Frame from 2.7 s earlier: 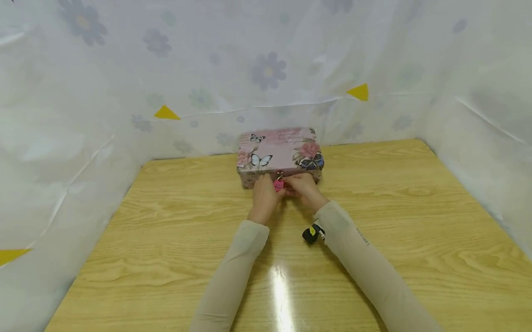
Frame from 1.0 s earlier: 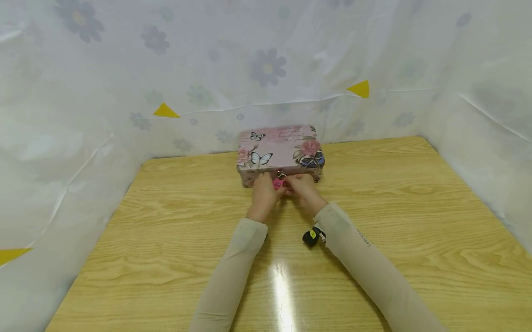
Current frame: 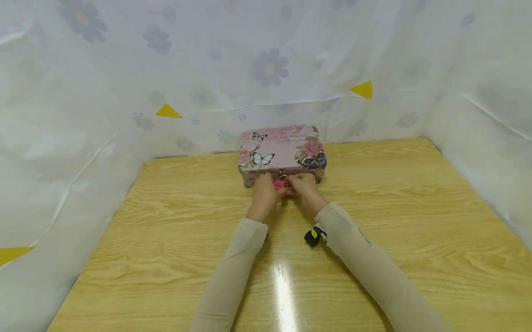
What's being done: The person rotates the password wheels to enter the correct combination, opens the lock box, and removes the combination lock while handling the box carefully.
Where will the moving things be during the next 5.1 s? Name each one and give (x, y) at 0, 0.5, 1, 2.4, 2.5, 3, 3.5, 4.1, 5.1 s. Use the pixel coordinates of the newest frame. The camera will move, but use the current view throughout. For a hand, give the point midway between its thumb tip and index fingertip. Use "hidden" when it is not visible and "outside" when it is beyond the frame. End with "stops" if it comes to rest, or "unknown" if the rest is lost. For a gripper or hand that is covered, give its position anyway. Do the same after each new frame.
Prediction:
pink heart-shaped combination padlock: (280, 184) (280, 183) (280, 183) (287, 184) (288, 184) (292, 185) stops
left hand: (281, 185) (281, 185) (282, 185) (289, 189) (291, 189) (293, 190) (297, 191) (292, 188) (290, 183)
right hand: (289, 178) (291, 179) (291, 179) (298, 182) (299, 182) (302, 182) (305, 185) (299, 185) (300, 185)

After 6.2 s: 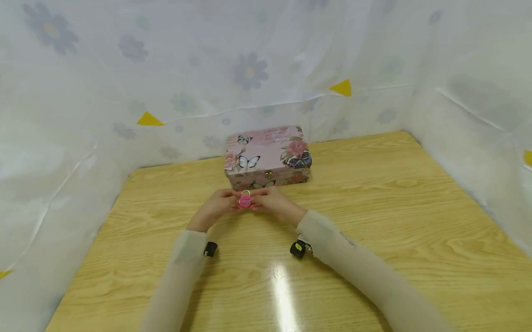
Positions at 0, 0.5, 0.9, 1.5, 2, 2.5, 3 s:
pink heart-shaped combination padlock: (245, 200) (229, 205) (221, 206) (217, 205) stops
left hand: (243, 198) (228, 202) (220, 203) (215, 204) (214, 205) (214, 209) (214, 210)
right hand: (252, 198) (236, 204) (226, 207) (220, 206) (218, 208) stops

